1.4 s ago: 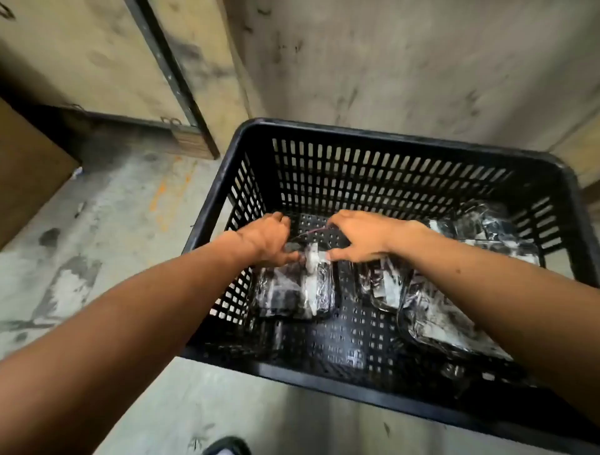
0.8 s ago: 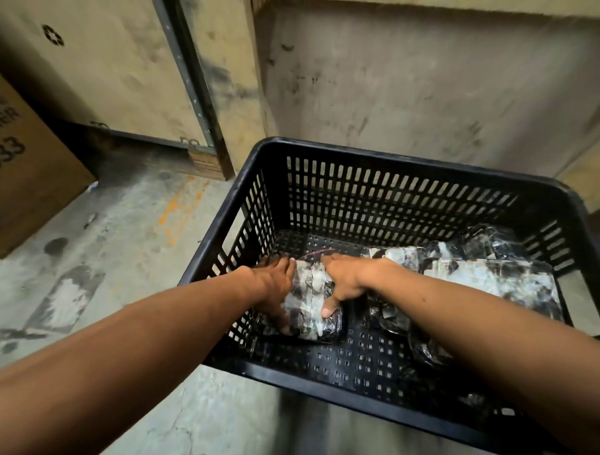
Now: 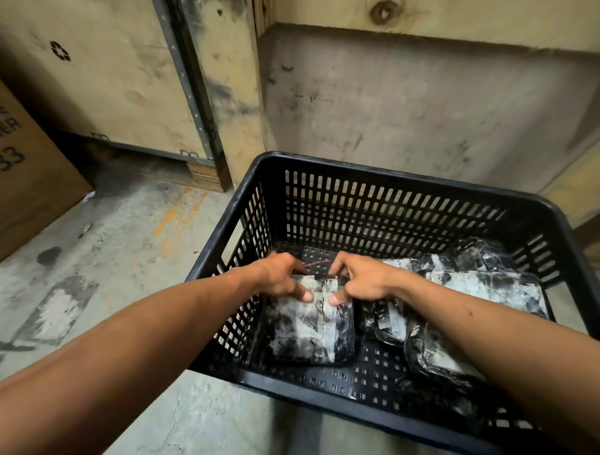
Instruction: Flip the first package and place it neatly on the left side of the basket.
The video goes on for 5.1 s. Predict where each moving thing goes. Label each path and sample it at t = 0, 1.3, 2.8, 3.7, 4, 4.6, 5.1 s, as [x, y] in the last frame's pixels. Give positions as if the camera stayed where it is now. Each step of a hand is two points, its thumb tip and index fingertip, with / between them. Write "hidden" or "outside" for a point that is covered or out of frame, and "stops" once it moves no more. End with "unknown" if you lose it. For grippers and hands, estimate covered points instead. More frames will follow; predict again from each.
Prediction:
black plastic-wrapped package with white label: [312, 318] [328, 226] [340, 251] [311, 268] [306, 269] [303, 264] [310, 265]
left hand: [314, 297]/[311, 272] [321, 213]/[316, 204] [320, 257]/[286, 187] [283, 285]/[289, 242] [278, 286]/[291, 255] [286, 291]/[292, 247] [287, 294]/[297, 249]
right hand: [330, 299]/[329, 273] [344, 242]/[357, 208] [327, 275]/[373, 198] [304, 285]/[328, 242] [300, 294]/[324, 247] [306, 307]/[319, 258] [309, 306]/[320, 256]

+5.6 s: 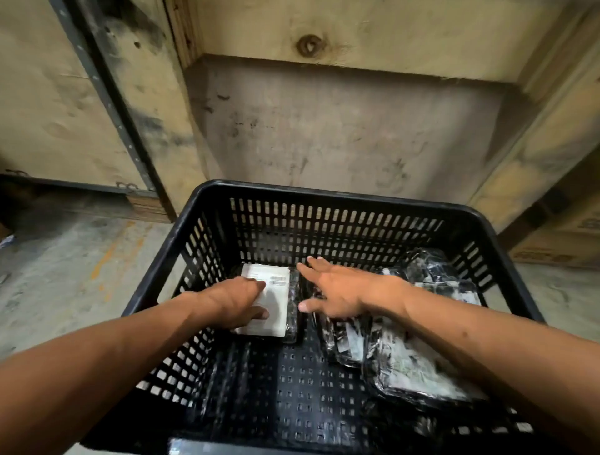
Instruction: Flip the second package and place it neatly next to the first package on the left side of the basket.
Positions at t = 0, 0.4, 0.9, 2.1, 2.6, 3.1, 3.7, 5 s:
black plastic-wrapped package with white label: [422, 347] [422, 347] [436, 354] [397, 270] [378, 248] [360, 245] [280, 294] [263, 291]
left hand: [269, 310]/[263, 282] [397, 375]/[386, 285] [415, 392]/[411, 318] [367, 235]/[370, 208] [350, 222]/[354, 189] [343, 224]/[302, 165] [275, 270]/[244, 228] [247, 333]/[244, 260]
right hand: [299, 303]/[298, 259] [433, 343]/[396, 277] [486, 422]/[426, 322] [433, 269]/[441, 196] [399, 256]/[405, 203] [374, 251]/[403, 201] [286, 311]/[332, 247] [265, 335]/[299, 262]

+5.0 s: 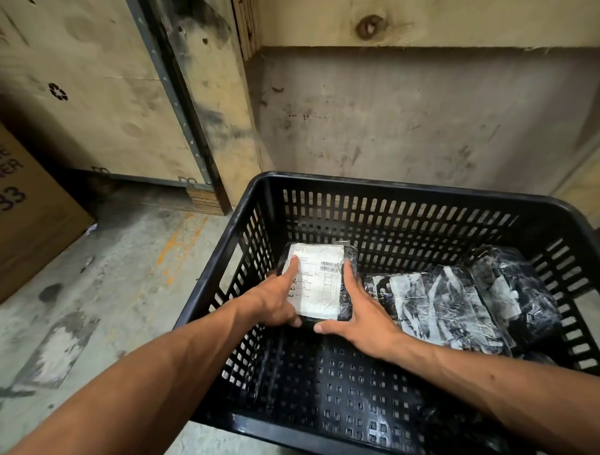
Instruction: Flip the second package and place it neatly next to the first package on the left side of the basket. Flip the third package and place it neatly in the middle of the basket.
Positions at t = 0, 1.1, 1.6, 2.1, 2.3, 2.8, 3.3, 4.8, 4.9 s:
black plastic-wrapped package with white label: [316, 281] [313, 321] stops
black plastic-wrapped package with white and beige label: [445, 311] [443, 317] [438, 309] [432, 303] [437, 303] [419, 262] [396, 214] [318, 272] [318, 272]
left hand: [296, 324]/[293, 252] [443, 368]/[429, 284] [423, 333]/[423, 308] [404, 265]/[421, 259] [418, 259]/[437, 248] [400, 240]/[406, 196] [366, 210]/[347, 146] [299, 285]/[311, 230] [294, 283]/[307, 230]
right hand: [313, 327]/[348, 256] [473, 359]/[442, 297] [475, 346]/[443, 295] [463, 312]/[437, 259] [478, 296]/[459, 249] [464, 251]/[484, 176] [423, 240]/[447, 167] [331, 288]/[347, 235] [329, 284]/[346, 234]

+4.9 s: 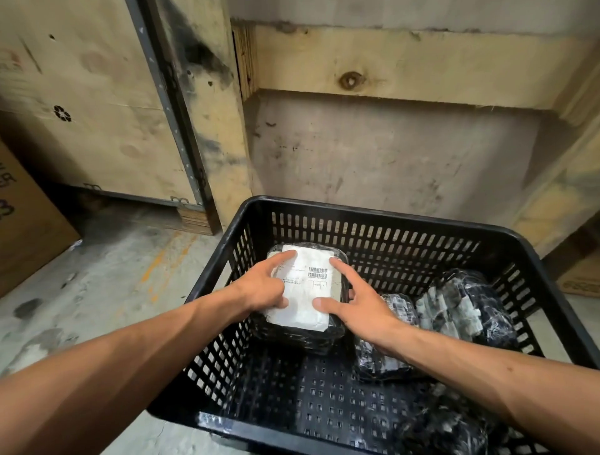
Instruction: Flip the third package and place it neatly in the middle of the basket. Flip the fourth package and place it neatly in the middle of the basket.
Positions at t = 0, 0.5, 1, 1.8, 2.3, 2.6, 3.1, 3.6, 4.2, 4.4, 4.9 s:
black plastic-wrapped package with white label: [386, 347] [386, 347] [386, 347] [386, 347] [386, 331] [384, 327] [410, 318] [419, 298] [408, 267] [415, 270] [427, 315]
left hand: [279, 300]/[293, 251] [275, 293]/[291, 245] [281, 295]/[288, 255] [389, 341]/[385, 304] [387, 383]/[391, 344] [372, 368]/[380, 338] [394, 321]/[393, 318] [389, 289]/[397, 248] [386, 257]/[355, 204] [399, 267]/[370, 211] [407, 311]/[380, 256]
right hand: [313, 301]/[329, 255] [312, 291]/[327, 253] [312, 292]/[325, 255] [420, 339]/[398, 302] [409, 373]/[397, 321] [406, 370]/[392, 314] [423, 320]/[412, 309] [454, 251]/[439, 235] [426, 252]/[431, 217] [432, 258]/[441, 221] [430, 313]/[451, 264]

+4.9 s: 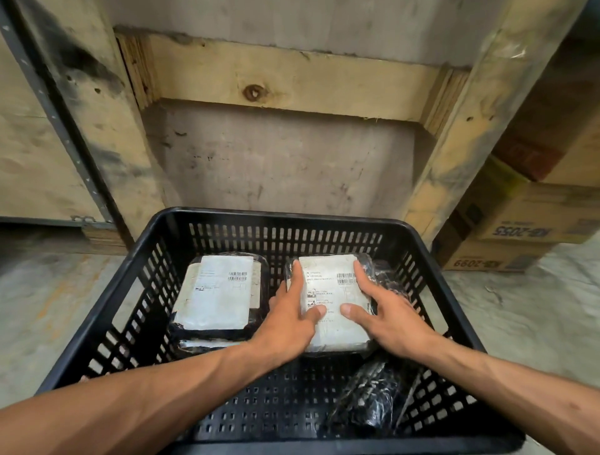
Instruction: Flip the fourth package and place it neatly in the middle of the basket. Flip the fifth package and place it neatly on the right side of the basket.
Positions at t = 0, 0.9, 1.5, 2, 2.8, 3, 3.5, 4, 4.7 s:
black plastic-wrapped package with white label: [331, 303] [311, 320] [307, 320] [306, 318] [323, 347] stops
black plastic-wrapped package with white label: [370, 396] [370, 396] [370, 396] [370, 396] [385, 382] [384, 379] [366, 364] [327, 309] [311, 286]
left hand: [324, 303]/[297, 256] [295, 335]/[281, 297] [285, 336]/[272, 298] [294, 328]/[276, 298] [400, 414]/[374, 374] [378, 402]/[367, 371] [337, 365]/[344, 326] [304, 287]/[303, 252] [294, 273]/[300, 240]
right hand: [343, 302]/[358, 256] [314, 338]/[323, 297] [310, 337]/[319, 297] [310, 338]/[317, 298] [413, 374]/[382, 361] [417, 386]/[381, 355] [368, 350]/[357, 323] [340, 265]/[338, 238] [326, 269]/[326, 238]

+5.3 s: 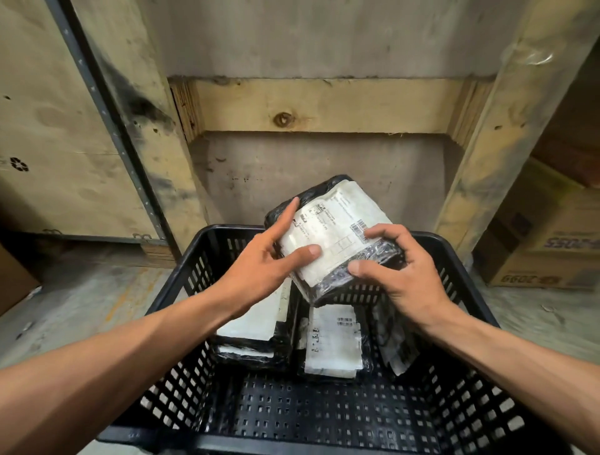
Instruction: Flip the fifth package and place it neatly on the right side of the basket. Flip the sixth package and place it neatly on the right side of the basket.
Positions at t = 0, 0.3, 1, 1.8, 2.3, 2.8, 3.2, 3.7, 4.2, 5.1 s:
black plastic-wrapped package with white label: [333, 238] [336, 238] [347, 297] [339, 318] [339, 319] [336, 316] [346, 323] stops
black plastic-wrapped package with white label: [401, 336] [401, 336] [401, 336] [401, 336] [401, 336] [401, 336] [401, 336] [418, 307] [421, 311] [374, 282]
left hand: [320, 249]/[301, 194] [316, 244]/[306, 188] [338, 299]/[308, 263] [334, 333]/[313, 299] [330, 344]/[314, 316] [319, 331]/[311, 311] [334, 342]/[323, 320] [442, 351]/[411, 326] [415, 324]/[403, 312] [338, 274]/[340, 263]
right hand: [353, 270]/[364, 238] [374, 259]/[374, 222] [347, 295]/[361, 261] [338, 337]/[353, 294] [344, 337]/[356, 296] [354, 342]/[351, 293] [357, 334]/[351, 298] [436, 332]/[406, 307] [416, 304]/[400, 298] [380, 277]/[364, 230]

